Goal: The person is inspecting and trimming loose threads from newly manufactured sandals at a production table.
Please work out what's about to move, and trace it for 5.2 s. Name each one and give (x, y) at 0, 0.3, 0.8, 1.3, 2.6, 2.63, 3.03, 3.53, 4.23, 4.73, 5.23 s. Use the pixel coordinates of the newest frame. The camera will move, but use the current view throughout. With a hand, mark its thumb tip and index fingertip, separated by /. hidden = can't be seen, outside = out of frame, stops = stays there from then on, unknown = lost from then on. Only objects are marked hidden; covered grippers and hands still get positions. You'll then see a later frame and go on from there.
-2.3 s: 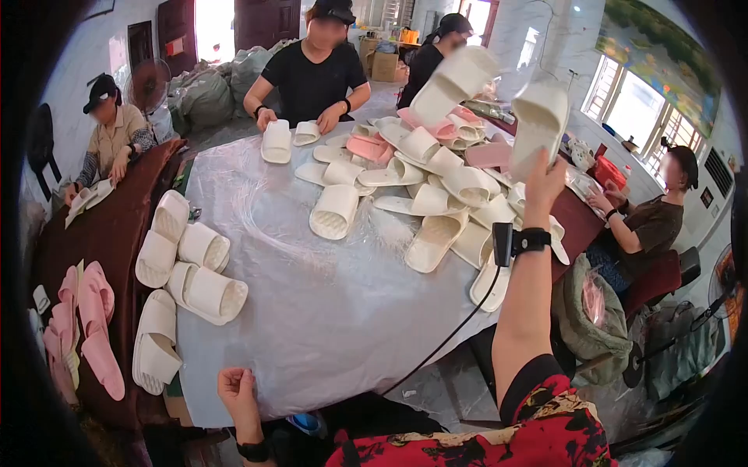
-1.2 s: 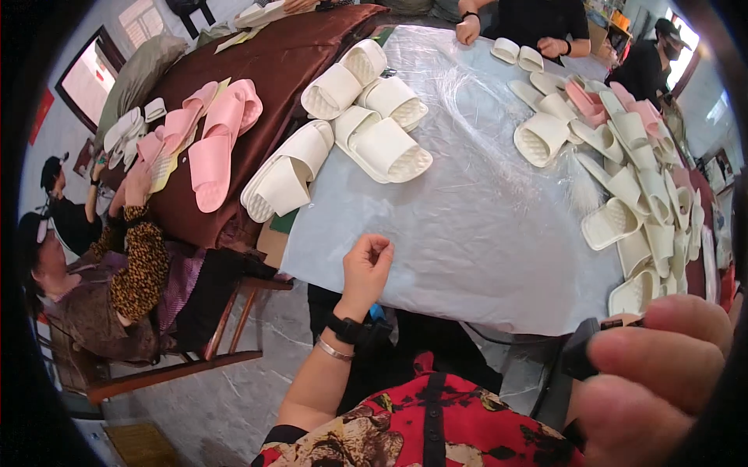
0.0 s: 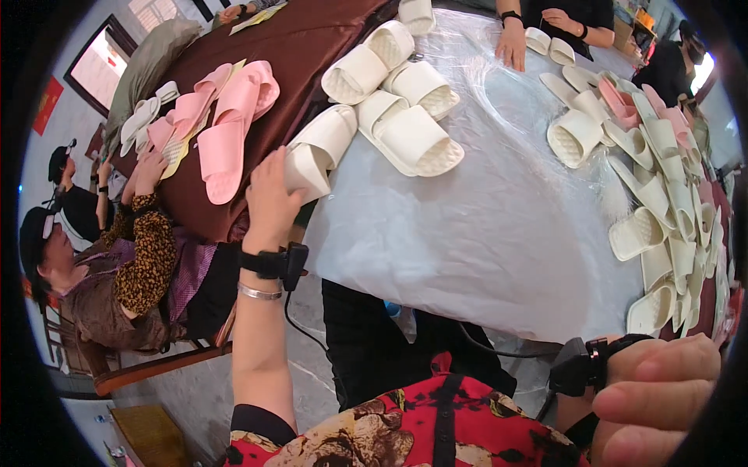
white slide sandal with size sticker: (309, 167) (307, 186) (380, 310) (399, 273) (376, 239) (372, 236) (454, 273) (445, 271) (470, 248) (468, 229) (468, 229)
white slide sandal: (328, 137) (315, 149) (433, 267) (454, 271) (501, 264) (509, 262) (499, 257) (497, 255) (477, 290) (458, 290) (430, 263)
left hand: (299, 191)/(281, 148) (303, 201)/(284, 159) (356, 326)/(350, 276) (374, 252)/(368, 237) (327, 241)/(321, 230) (330, 244)/(322, 231) (420, 312)/(405, 269) (487, 277)/(474, 255) (423, 276)/(421, 274) (422, 323)/(403, 259) (382, 266)/(389, 214)
right hand: outside/(517, 446) (478, 330)/(472, 311) (498, 258)/(501, 231) (503, 274)/(501, 252) (561, 267)/(556, 254) (567, 269)/(563, 256) (545, 291)/(546, 281) (508, 310)/(511, 303) (560, 232)/(566, 233) (514, 191)/(513, 189) (499, 241)/(499, 241)

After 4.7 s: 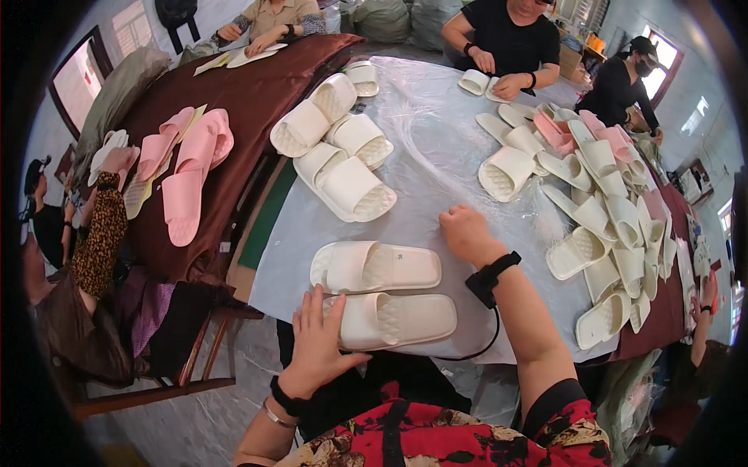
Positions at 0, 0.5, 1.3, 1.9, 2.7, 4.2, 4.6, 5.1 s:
white slide sandal: (389, 320) (359, 296) (380, 301) stops
thin clear plastic tie: hidden hidden hidden (436, 237) (373, 283) (367, 298) (388, 254) (396, 267)
left hand: (362, 356)/(338, 295) (320, 303)/(325, 255) (453, 247)/(462, 219) (430, 251)/(434, 228) (331, 261)/(332, 255) (337, 263)/(332, 257) (353, 217)/(353, 218) (367, 218)/(366, 222)
right hand: (446, 228)/(445, 227) (431, 276)/(432, 276) (543, 296)/(542, 292) (474, 314)/(476, 310) (417, 314)/(426, 317) (388, 340)/(390, 333) (425, 290)/(436, 299) (428, 312)/(439, 319)

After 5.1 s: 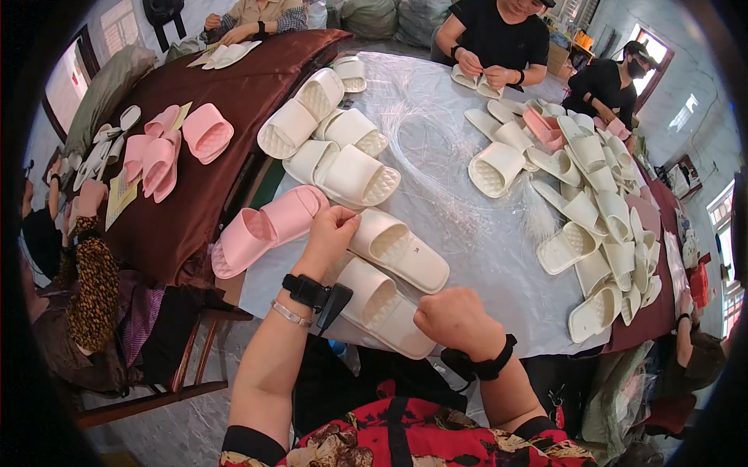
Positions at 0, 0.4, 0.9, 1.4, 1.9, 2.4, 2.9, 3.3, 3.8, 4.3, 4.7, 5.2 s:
thin clear plastic tie: (389, 266) (391, 249) (364, 239) (363, 242) (354, 244) (375, 273) (385, 284) (385, 284) (381, 289) (383, 289) stops
left hand: (358, 216)/(356, 220) (366, 232)/(365, 233) (337, 226)/(336, 228) (339, 238)/(337, 236) (350, 248)/(347, 244) (367, 278)/(363, 272) (377, 288)/(372, 284) (376, 288)/(373, 283) (377, 294)/(376, 288) (381, 297)/(377, 294) stops
right hand: (423, 310)/(434, 317) (422, 276)/(428, 281) (411, 258)/(411, 256) (409, 255)/(410, 252) (371, 255)/(364, 241) (388, 277)/(389, 270) (392, 290)/(395, 281) (394, 291)/(395, 283) (388, 297)/(388, 288) (391, 297)/(391, 289) (400, 294)/(400, 285) (397, 296)/(396, 290)

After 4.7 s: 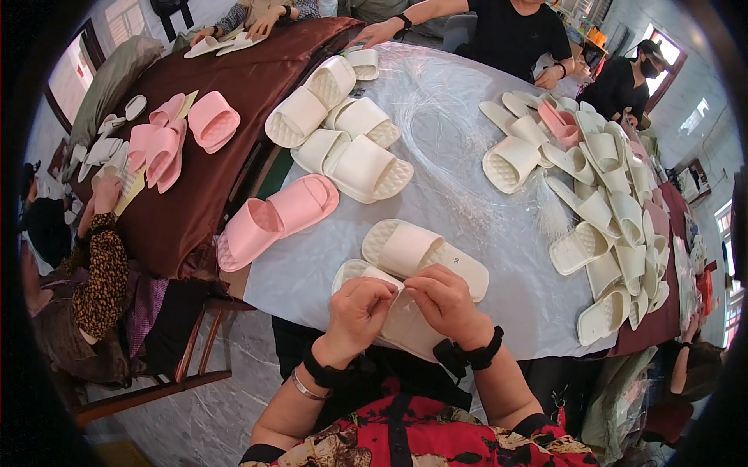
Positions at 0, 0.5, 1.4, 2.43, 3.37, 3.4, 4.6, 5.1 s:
white slide sandal with size sticker: (424, 257) (424, 257) (424, 257) (423, 257) (688, 215) (683, 212) hidden hidden
white slide sandal: (393, 312) (393, 312) (393, 312) (393, 312) (702, 138) (709, 153) hidden hidden
pink slide sandal: (251, 233) (251, 233) (251, 233) (251, 233) (251, 233) (251, 233) (277, 246) (385, 287)
pink slide sandal with size sticker: (303, 202) (303, 202) (303, 202) (303, 202) (303, 202) (303, 202) (327, 217) (450, 285)
left hand: (389, 298)/(389, 294) (392, 298)/(391, 297) (391, 298)/(389, 294) (327, 266)/(318, 259) (310, 269)/(308, 272) (309, 269)/(307, 272) (252, 258)/(246, 251) (355, 297)/(340, 275)
right hand: (411, 292)/(411, 283) (407, 294)/(406, 287) (406, 290)/(407, 284) (458, 292)/(474, 261) (678, 230)/(687, 233) (669, 230)/(678, 231) (463, 303)/(468, 288) (494, 298)/(490, 298)

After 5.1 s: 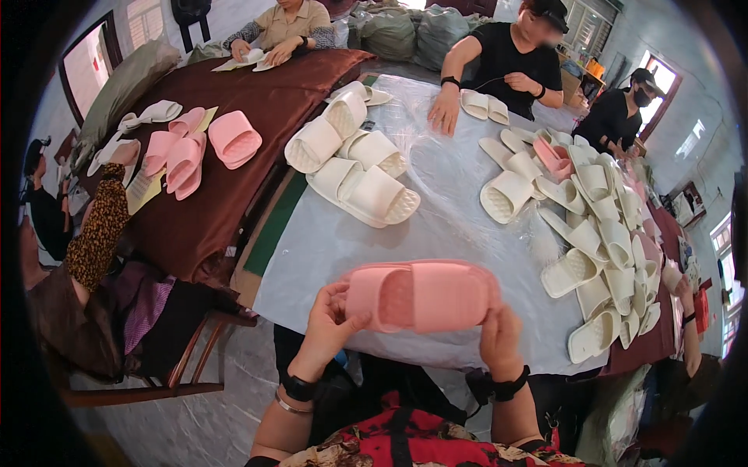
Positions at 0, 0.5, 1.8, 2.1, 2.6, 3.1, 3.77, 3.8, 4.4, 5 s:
pink slide sandal: (388, 298) (455, 310) (383, 299) (381, 306) (382, 307) (385, 303) (385, 303) (385, 304) (393, 292) (393, 292)
pink slide sandal with size sticker: (450, 297) (507, 307) (453, 301) (427, 308) (432, 303) (432, 303) (436, 298) (436, 299) (439, 283) (439, 283)
thin clear plastic tie: hidden hidden hidden hidden hidden hidden (523, 282) (523, 281) (462, 270) hidden
left hand: (360, 305)/(346, 286) (438, 325)/(419, 288) (374, 307)/(359, 277) (366, 320)/(343, 283) (360, 319)/(344, 295) (380, 304)/(365, 271) (424, 289)/(424, 259) (425, 290)/(424, 259) (458, 278)/(460, 277) (285, 348)/(288, 373)
right hand: (492, 310)/(488, 312) (554, 318)/(543, 325) (474, 295)/(482, 279) (457, 304)/(461, 287) (465, 274)/(469, 273) (472, 272)/(473, 271) (517, 295)/(521, 296) (516, 293)/(520, 293) (467, 263)/(462, 239) (486, 243)/(479, 228)

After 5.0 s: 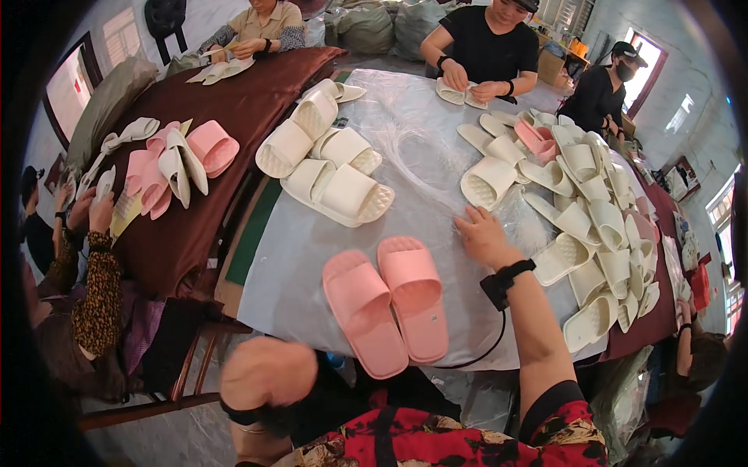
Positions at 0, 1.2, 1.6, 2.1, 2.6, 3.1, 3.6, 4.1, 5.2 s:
pink slide sandal: (363, 313) (363, 313) (368, 317) (369, 307) (367, 315) (368, 315) (380, 320) stops
thin clear plastic tie: hidden (378, 294) (377, 291) (358, 303) (386, 294) (383, 299) (388, 289) (429, 291) (414, 270)
left hand: (265, 381)/(273, 397) (351, 269)/(351, 261) (361, 278)/(373, 274) (344, 279)/(362, 267) (342, 280)/(347, 271) (317, 289)/(322, 288) (337, 255)/(329, 256) (411, 243)/(399, 243) (397, 247)/(391, 251)
right hand: (469, 235)/(461, 220) (404, 333)/(412, 336) (388, 310)/(395, 311) (379, 388)/(355, 375) (426, 315)/(436, 324) (439, 322)/(447, 332) (444, 324)/(453, 333) (452, 336)/(459, 345) (428, 301)/(439, 301)

